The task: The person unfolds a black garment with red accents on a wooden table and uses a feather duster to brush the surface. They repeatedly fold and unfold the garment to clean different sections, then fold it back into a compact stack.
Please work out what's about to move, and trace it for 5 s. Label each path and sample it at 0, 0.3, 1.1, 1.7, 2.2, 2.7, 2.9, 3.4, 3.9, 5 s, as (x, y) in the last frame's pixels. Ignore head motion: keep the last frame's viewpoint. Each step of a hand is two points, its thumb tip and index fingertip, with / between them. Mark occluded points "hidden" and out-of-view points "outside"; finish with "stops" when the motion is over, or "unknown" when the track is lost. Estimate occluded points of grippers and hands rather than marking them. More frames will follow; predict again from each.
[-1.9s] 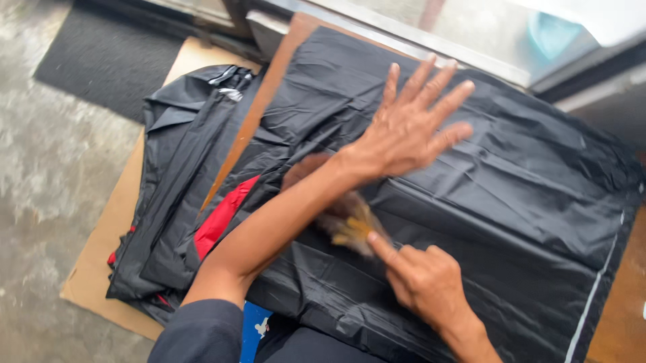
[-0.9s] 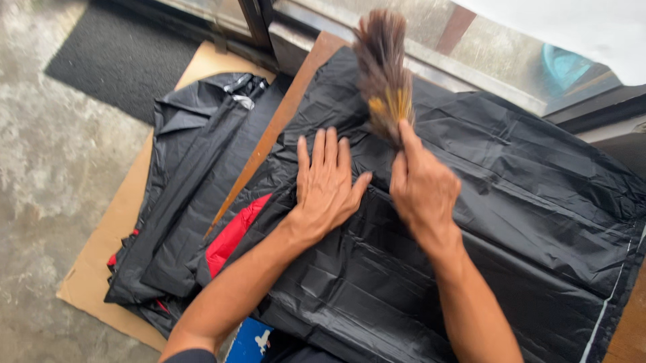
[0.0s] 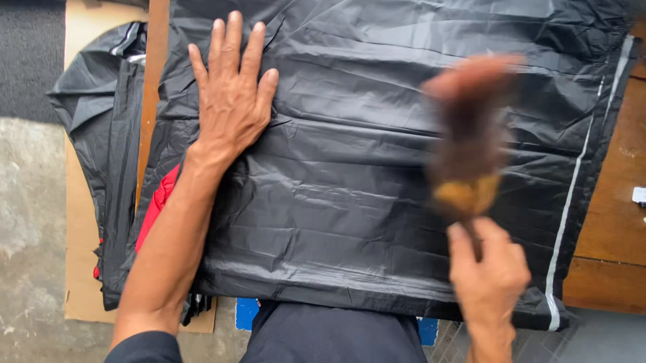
feather duster: (466, 179) (486, 213) outside outside outside (448, 247) (502, 231) (392, 201) (385, 210) (488, 151)
black garment with reflective stripe and red accent: (373, 136) (373, 136) (386, 138) (380, 143) (393, 109) (365, 131) (365, 136) (370, 129) (369, 131) (263, 146)
left hand: (273, 76)/(260, 29) (266, 106)/(257, 59) (354, 14)/outside (319, 29)/outside outside (256, 169)/(257, 176) (317, 230)/(322, 185) (378, 252)/(368, 205) (377, 219)/(385, 223) (430, 167)/(436, 82)
right hand: (460, 233)/(479, 223) (495, 261)/(506, 253) (544, 19)/(555, 0) (546, 39)/(575, 20) outside (497, 234)/(508, 252) (537, 231)/(556, 223) (444, 214)/(433, 193) (436, 238)/(436, 230) (464, 211)/(492, 182)

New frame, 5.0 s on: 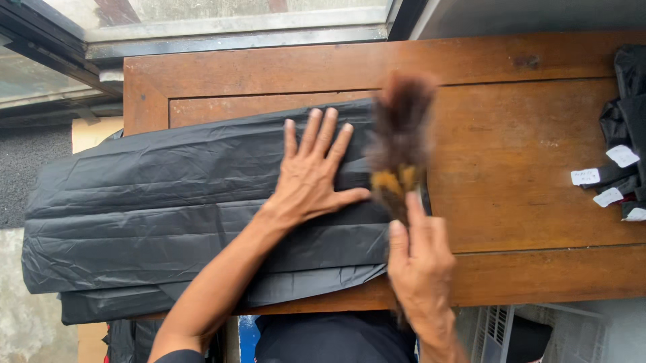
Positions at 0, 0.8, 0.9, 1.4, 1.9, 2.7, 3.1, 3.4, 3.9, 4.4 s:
feather duster: (399, 173) (435, 183) (452, 179) (427, 175) (455, 173) (390, 153) (352, 157) (510, 142) (463, 146) (489, 138)
black garment with reflective stripe and red accent: (227, 207) (276, 204) (290, 203) (302, 203) (297, 198) (330, 186) (321, 184) (322, 184) (363, 177) (359, 174)
left hand: (365, 196)/(348, 127) (433, 208)/(418, 142) (441, 203)/(437, 138) (372, 162)/(369, 126) (380, 158)/(374, 119) (335, 137)/(325, 104) (333, 139)/(322, 107) (337, 136)/(326, 100) (340, 125)/(329, 92) (329, 126)/(320, 94)
right hand: (395, 228)/(410, 199) (434, 223)/(445, 196) (448, 222)/(460, 196) (437, 209)/(441, 203) (459, 205)/(457, 181) (405, 188)/(404, 171) (376, 199)/(366, 169) (495, 183)/(498, 158) (448, 180)/(455, 155) (480, 178)/(482, 156)

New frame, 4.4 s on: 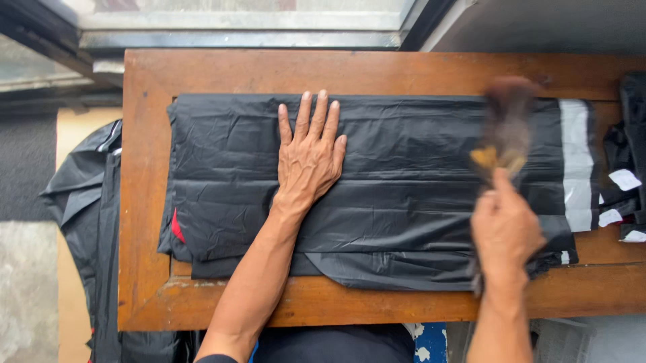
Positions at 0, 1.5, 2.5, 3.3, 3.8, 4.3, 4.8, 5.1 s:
feather duster: (502, 156) (386, 149) (304, 169) (188, 152) (233, 169) (293, 187) (349, 212) (360, 214)
black garment with reflective stripe and red accent: (378, 190) (359, 187) (313, 201) (313, 201) (313, 201) (313, 201) (368, 207) (289, 227)
left hand: (346, 136)/(339, 102) (337, 137)/(334, 100) (319, 139)/(303, 110) (209, 174)/(202, 155) (245, 200)/(247, 184) (297, 221)/(302, 203) (276, 125)/(280, 106) (170, 195)/(158, 193)
right hand: (490, 196)/(494, 174) (393, 190)/(394, 160) (334, 153)/(335, 141) (335, 109)/(342, 92) (335, 112)/(342, 94) (310, 151)/(323, 120) (361, 265)/(371, 224) (360, 259)/(371, 244)

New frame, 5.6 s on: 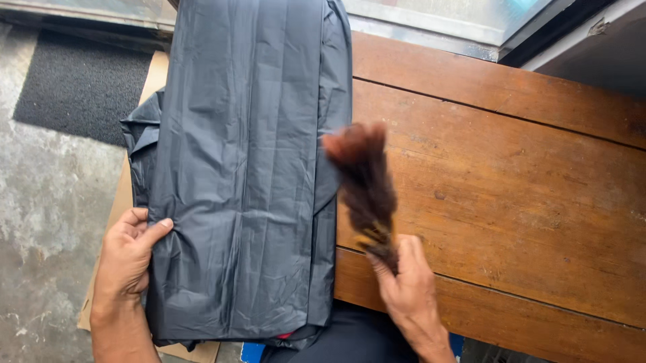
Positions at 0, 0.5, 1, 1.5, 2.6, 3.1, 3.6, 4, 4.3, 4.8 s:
feather duster: (369, 212) (593, 254) (636, 289) (497, 207) (460, 201) (537, 216) (441, 189) (495, 133) (544, 120) (529, 125)
black garment with reflective stripe and red accent: (252, 151) (364, 180) (465, 245) (343, 159) (341, 146) (355, 147) (354, 143) (355, 136) stops
left hand: (170, 221)/(160, 216) (359, 268)/(355, 248) (418, 250)/(421, 202) (284, 156)/(268, 108) (443, 129)/(434, 74) (456, 145)/(460, 99) (460, 113)/(470, 86) (457, 108)/(464, 89) (461, 105)/(469, 82) (461, 107)/(467, 81)
right hand: (374, 254)/(387, 250) (540, 284)/(542, 279) (586, 305)/(607, 326) (478, 239)/(490, 237) (455, 251)/(467, 223) (515, 259)/(530, 234) (457, 229)/(467, 200) (495, 172)/(494, 142) (523, 156)/(526, 129) (510, 170)/(519, 140)

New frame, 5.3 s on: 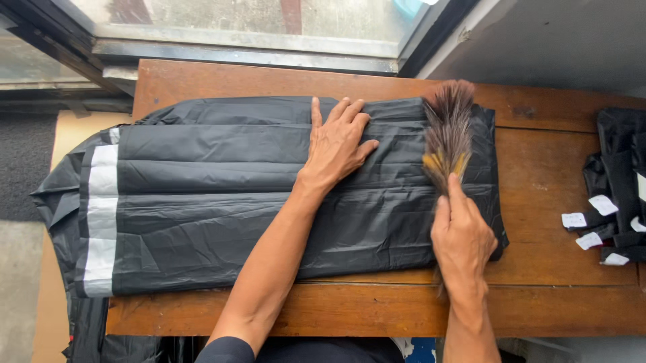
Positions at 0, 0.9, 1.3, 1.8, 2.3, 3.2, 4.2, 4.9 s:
feather duster: (447, 163) (456, 137) (418, 150) (352, 164) (358, 158) (449, 142) (448, 144) (450, 158)
black garment with reflective stripe and red accent: (293, 192) (292, 177) (288, 179) (288, 175) (284, 175) (325, 177) (316, 179) (331, 171)
left hand: (380, 146)/(372, 121) (368, 105)/(367, 95) (380, 123)/(374, 96) (350, 154)/(351, 131) (357, 150)/(362, 119) (373, 139)/(368, 107) (323, 159)/(313, 123) (322, 142)/(315, 106)
right hand: (443, 201)/(448, 176) (450, 175)/(449, 152) (425, 182)/(422, 162) (374, 201)/(364, 175) (386, 190)/(377, 164) (452, 174)/(455, 154) (445, 180)/(448, 160) (443, 194)/(442, 173)

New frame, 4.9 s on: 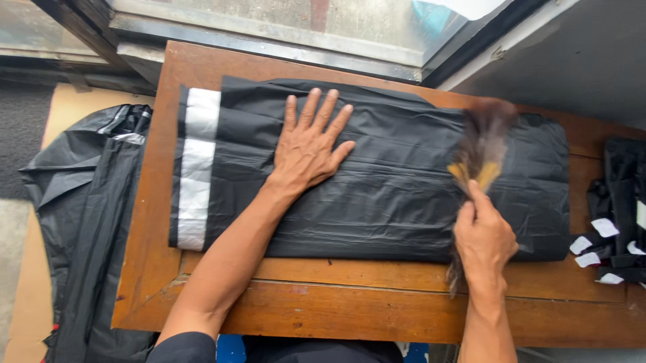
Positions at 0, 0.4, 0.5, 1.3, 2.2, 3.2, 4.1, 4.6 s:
feather duster: (476, 171) (395, 164) (374, 167) (437, 157) (438, 149) (352, 149) (305, 178) (345, 183)
black garment with reflective stripe and red accent: (368, 176) (392, 176) (399, 177) (391, 175) stops
left hand: (355, 145)/(350, 109) (373, 139)/(373, 108) (368, 137)/(370, 107) (367, 132)/(366, 103) (365, 132)/(365, 100) (361, 158)/(337, 135) (319, 186)/(321, 148) (304, 130)/(300, 98)
right hand: (467, 206)/(467, 185) (391, 199)/(394, 172) (378, 203)/(381, 173) (439, 192)/(440, 169) (417, 184)/(427, 164) (351, 185)/(363, 148) (368, 159)/(368, 144) (315, 225)/(357, 174)

